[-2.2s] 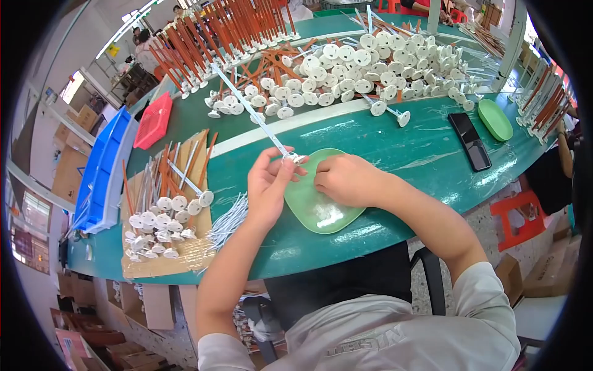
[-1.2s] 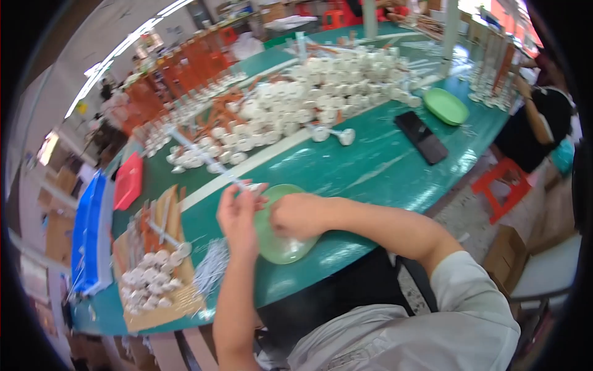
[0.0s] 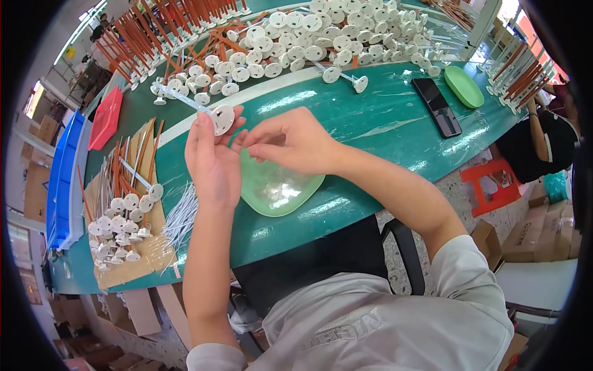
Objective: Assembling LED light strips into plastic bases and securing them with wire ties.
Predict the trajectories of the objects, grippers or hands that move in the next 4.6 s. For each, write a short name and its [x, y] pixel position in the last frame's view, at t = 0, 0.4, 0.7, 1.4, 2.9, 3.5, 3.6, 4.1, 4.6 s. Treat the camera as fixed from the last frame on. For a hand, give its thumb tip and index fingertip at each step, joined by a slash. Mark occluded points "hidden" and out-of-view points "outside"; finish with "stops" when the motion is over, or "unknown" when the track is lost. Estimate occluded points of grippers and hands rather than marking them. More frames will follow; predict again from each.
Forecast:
LED strip with round white base: [193, 104] [204, 103] [195, 104] [204, 109] [178, 108] [169, 116] stops
left hand: [195, 116]/[220, 110] [196, 117]/[224, 110] [180, 120]/[211, 111] [217, 116]/[238, 98] [207, 110]/[224, 100] [203, 99]/[214, 99] [204, 99]/[214, 100] [205, 102]/[216, 103] [205, 105]/[217, 106]
right hand: [255, 151]/[248, 145] [256, 153]/[256, 149] [257, 155]/[255, 146] [261, 127]/[260, 123] [305, 211]/[306, 190] outside outside [406, 362]/[412, 346] [431, 175]/[439, 184]

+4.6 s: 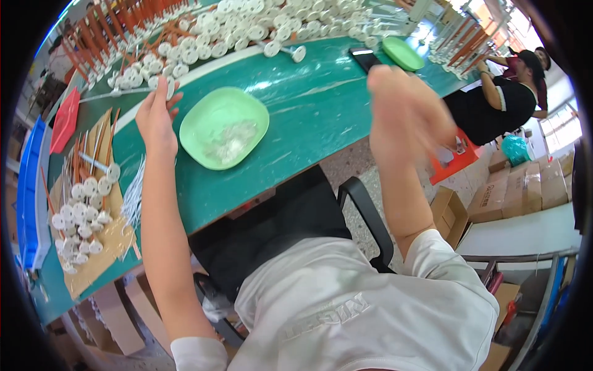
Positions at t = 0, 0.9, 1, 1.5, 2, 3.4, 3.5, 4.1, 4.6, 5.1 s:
LED strip with round white base: [128, 92] [133, 79] [134, 78] hidden hidden hidden hidden hidden hidden hidden
left hand: [161, 77]/[172, 82] [176, 81]/[183, 90] [177, 82]/[183, 90] [53, 144]/[47, 160] [42, 236]/[42, 243] [145, 218]/[147, 231] [146, 217]/[147, 231] [151, 224]/[148, 226] [157, 224]/[151, 227] [158, 218]/[152, 221]
right hand: [367, 92]/[378, 101] [369, 78]/[391, 54] [369, 78]/[391, 54] [368, 78]/[386, 56] [378, 75]/[391, 51] [474, 262]/[426, 245] [475, 236]/[442, 219] [230, 28]/[263, 35] [186, 22]/[184, 18] [182, 24]/[181, 24]

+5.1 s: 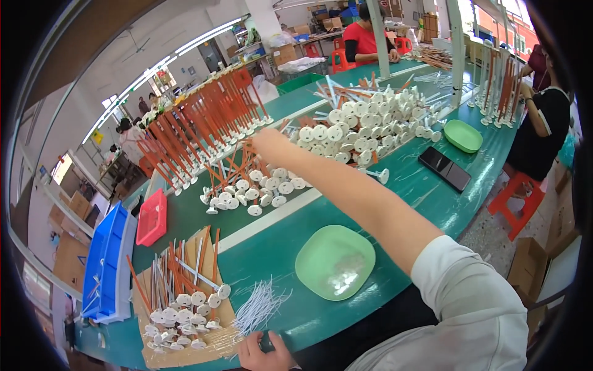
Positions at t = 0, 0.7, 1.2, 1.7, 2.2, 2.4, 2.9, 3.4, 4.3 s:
LED strip with round white base: hidden [260, 202] [262, 212] [256, 212] [250, 219] [245, 225] [242, 214] [264, 262] [295, 315]
left hand: [268, 333]/[262, 334] [275, 259]/[288, 244] [286, 263]/[293, 249] [276, 264]/[291, 248] [262, 251]/[269, 235] [263, 248]/[269, 235] [285, 253]/[281, 234] [324, 299]/[308, 279] [339, 355]/[321, 309]
right hand: [261, 153]/[260, 151] [303, 266]/[296, 261] [306, 266]/[302, 264] [304, 269]/[297, 270] [302, 259]/[297, 247] [318, 276]/[315, 267] [320, 277]/[314, 275] [351, 260]/[350, 257] [373, 325]/[375, 322]

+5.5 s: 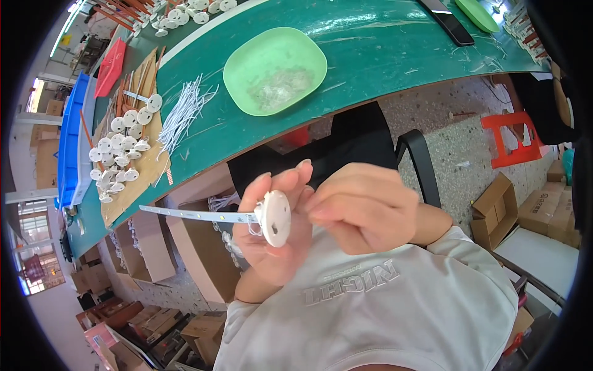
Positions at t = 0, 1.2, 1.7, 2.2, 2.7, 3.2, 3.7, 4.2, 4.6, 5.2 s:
LED strip with round white base: [215, 216] [136, 185] hidden hidden hidden hidden hidden hidden hidden hidden
left hand: [262, 274]/[250, 174] [212, 185]/[208, 157] [88, 166]/[89, 177] [294, 195]/[278, 152] [401, 231]/[402, 156] [406, 210]/[408, 168] [404, 196]/[414, 166] [399, 159]/[412, 199] [414, 207]/[416, 204] [420, 207]/[419, 205]
right hand: [318, 205]/[324, 202] [303, 167]/[297, 154] [404, 99]/[407, 95] unknown

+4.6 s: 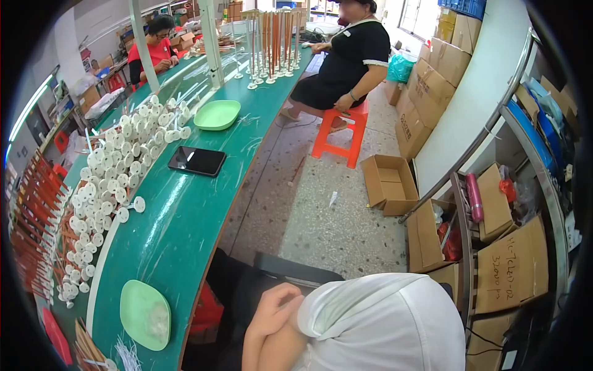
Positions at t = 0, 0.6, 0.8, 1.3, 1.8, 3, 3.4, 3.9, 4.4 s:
left hand: [300, 300]/[301, 296] [296, 302]/[297, 300] [291, 303]/[293, 298] [292, 303]/[294, 297] [288, 309]/[293, 299] [276, 311]/[282, 302] outside [154, 364]/[155, 365] [175, 366]/[172, 369]
right hand: outside outside outside outside outside outside outside/[167, 370] [119, 344]/[114, 341] [60, 265]/[55, 267]

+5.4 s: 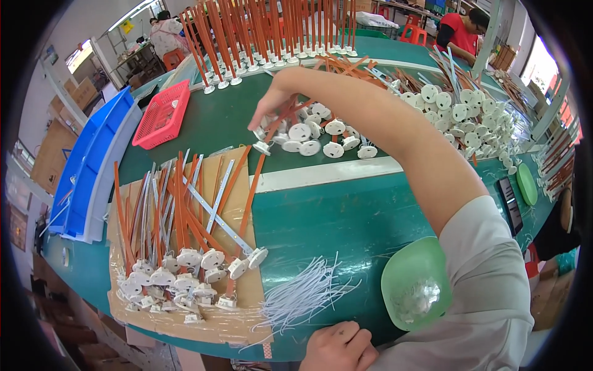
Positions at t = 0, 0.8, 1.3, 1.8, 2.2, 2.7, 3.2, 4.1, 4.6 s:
orange-backed LED strip with round white base: hidden [330, 154] [361, 184] [356, 190] [430, 251] [432, 315] [381, 337] [395, 318] [399, 312]
bunch of LED strips with white bases: [287, 128] [337, 130] [332, 142] hidden hidden hidden hidden hidden hidden
left hand: [371, 345]/[359, 348] [359, 332]/[354, 336] [385, 341]/[406, 327] unknown
right hand: [253, 131]/[279, 119] [311, 168]/[331, 143] [357, 164]/[342, 148] [355, 208]/[352, 183] [440, 271]/[438, 260] [439, 359]/[445, 362] outside outside outside

